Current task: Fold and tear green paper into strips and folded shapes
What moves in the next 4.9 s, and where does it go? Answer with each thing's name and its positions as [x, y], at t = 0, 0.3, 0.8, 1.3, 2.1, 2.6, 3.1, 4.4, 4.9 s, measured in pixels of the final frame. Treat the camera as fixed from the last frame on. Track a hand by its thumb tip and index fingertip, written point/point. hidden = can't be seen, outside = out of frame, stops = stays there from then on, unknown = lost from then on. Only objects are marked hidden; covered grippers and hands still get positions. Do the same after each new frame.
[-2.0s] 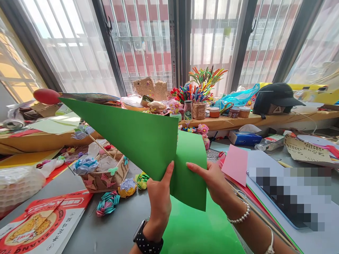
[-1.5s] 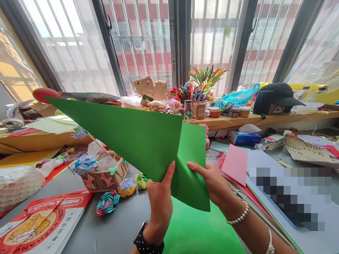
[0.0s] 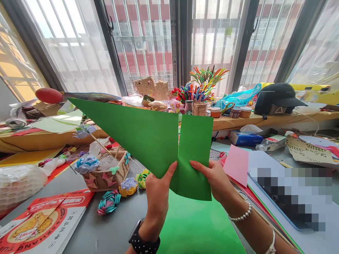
green paper sheet with diagonal fold: [148, 135] [144, 135] [162, 139] [166, 159] [151, 134] [164, 159] [163, 156] [167, 163] [167, 162]
green rectangular paper strip: [194, 157] [192, 159] [195, 166] [194, 159] [197, 150] [197, 152] [197, 151] [197, 161] [196, 158]
left hand: [175, 163]/[169, 155] [175, 163]/[168, 156] [179, 164]/[177, 158] [179, 165]/[176, 158] [177, 165]/[173, 154] [178, 166]/[175, 159] [178, 165]/[177, 160] [182, 167]/[180, 174] [182, 168]/[177, 184]

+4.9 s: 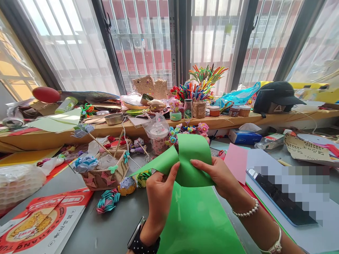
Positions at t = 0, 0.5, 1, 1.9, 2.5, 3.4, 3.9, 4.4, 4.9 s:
green paper sheet with diagonal fold: [165, 161] [166, 162] [168, 161] [164, 162] [168, 161] [166, 161] [165, 162] [164, 165] [173, 171]
green rectangular paper strip: [194, 157] [195, 157] [195, 155] [193, 161] [196, 157] [196, 159] [199, 163] [199, 162] [207, 182]
left hand: [180, 167]/[175, 183] [181, 167]/[180, 171] [182, 167]/[181, 172] [178, 169]/[177, 165] [181, 168]/[180, 175] [179, 169]/[178, 173] [178, 168]/[176, 170] [179, 170]/[173, 187] [178, 166]/[188, 175]
right hand: [192, 162]/[190, 160] [195, 161]/[192, 159] [194, 161]/[190, 159] [193, 163]/[188, 161] [194, 160]/[191, 158] [194, 164]/[190, 160] [207, 150]/[201, 153] [189, 186]/[179, 179] [204, 164]/[194, 164]

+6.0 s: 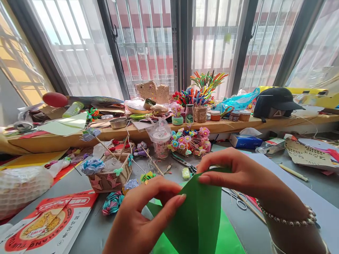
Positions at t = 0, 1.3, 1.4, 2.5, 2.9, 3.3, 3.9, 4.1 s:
green paper sheet with diagonal fold: [183, 219] [184, 208] [184, 208] [185, 210] [188, 213] [189, 213] [185, 217] [183, 219]
green rectangular paper strip: [209, 208] [202, 199] [202, 199] [199, 199] [198, 202] stops
left hand: [183, 196]/[183, 197] [189, 177]/[190, 185] [190, 178]/[190, 185] [187, 171]/[194, 179] [185, 173]/[194, 177] [184, 174]/[191, 177] [182, 173]/[189, 179] [182, 173]/[188, 178]
right hand: [199, 180]/[196, 183] [197, 176]/[199, 186] [198, 176]/[199, 185] [193, 167]/[191, 179] [191, 168]/[191, 179] [189, 167]/[187, 177] stops

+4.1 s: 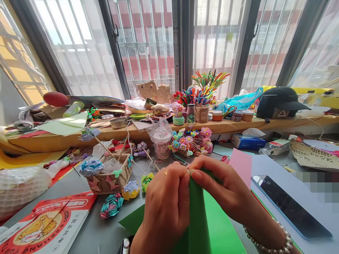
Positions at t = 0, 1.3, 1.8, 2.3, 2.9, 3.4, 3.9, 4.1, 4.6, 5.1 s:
green paper sheet with diagonal fold: [186, 231] [179, 220] [175, 226] [175, 218] [176, 216] [178, 217] [172, 216] [173, 215] [173, 215] [173, 186]
green rectangular paper strip: [200, 212] [202, 202] [200, 204] [207, 203] [211, 202] [216, 200] [210, 197] [209, 193] [209, 193] [226, 157]
left hand: [185, 177]/[191, 183] [172, 170]/[178, 178] [167, 173]/[173, 179] [181, 175]/[182, 186] [181, 170]/[185, 182] [180, 169]/[184, 181] [183, 176]/[182, 186] [182, 175]/[181, 183] [180, 170]/[180, 179] [199, 228]/[210, 213]
right hand: [193, 173]/[190, 183] [201, 160]/[199, 166] [200, 161]/[199, 165] [206, 160]/[201, 156] [209, 156]/[203, 152] [206, 157]/[199, 156] [204, 158]/[200, 157] [204, 157]/[200, 157] [204, 155]/[201, 154] [236, 136]/[236, 129]

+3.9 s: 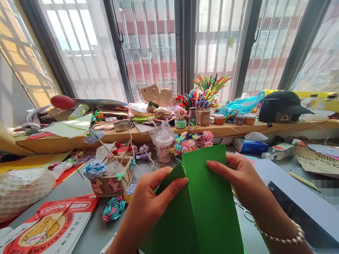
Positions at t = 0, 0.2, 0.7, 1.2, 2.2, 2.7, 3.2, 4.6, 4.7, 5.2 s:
green paper sheet with diagonal fold: [176, 220] [177, 219] [177, 219] [176, 189] outside outside [195, 225] [192, 202] [192, 202] [187, 204]
green rectangular paper strip: [213, 201] [212, 197] [212, 198] [228, 161] [161, 211] [114, 218] [82, 223] stops
left hand: [186, 180]/[185, 190] [185, 179]/[184, 187] [183, 174]/[183, 183] [203, 232]/[213, 218] unknown
right hand: [207, 163]/[203, 161] [207, 161]/[203, 161] [207, 159]/[203, 158] [239, 140]/[238, 134] [201, 231]/[186, 229] [200, 184]/[192, 181] [189, 217]/[186, 190] [214, 201]/[220, 212] [214, 202]/[222, 213] [218, 201]/[230, 216]

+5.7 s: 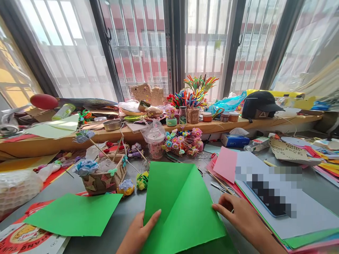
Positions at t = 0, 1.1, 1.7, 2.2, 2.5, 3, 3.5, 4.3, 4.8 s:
green paper sheet with diagonal fold: [180, 206] [184, 218] [180, 217] [192, 224] [185, 228] [193, 221] [198, 217] [191, 217] hidden
left hand: [163, 211]/[164, 212] [181, 247]/[180, 208] [181, 220]/[179, 196] [178, 240]/[182, 211] [174, 215]/[173, 194] [176, 218]/[175, 195] [195, 231]/[191, 198] [174, 235]/[178, 205] [163, 241]/[159, 207]
right hand: [212, 202]/[220, 210] [192, 214]/[186, 188] [181, 208]/[178, 188] [186, 190]/[188, 174] [176, 204]/[172, 184] [200, 191]/[200, 174] [230, 206]/[221, 193] [182, 222]/[175, 196] unknown

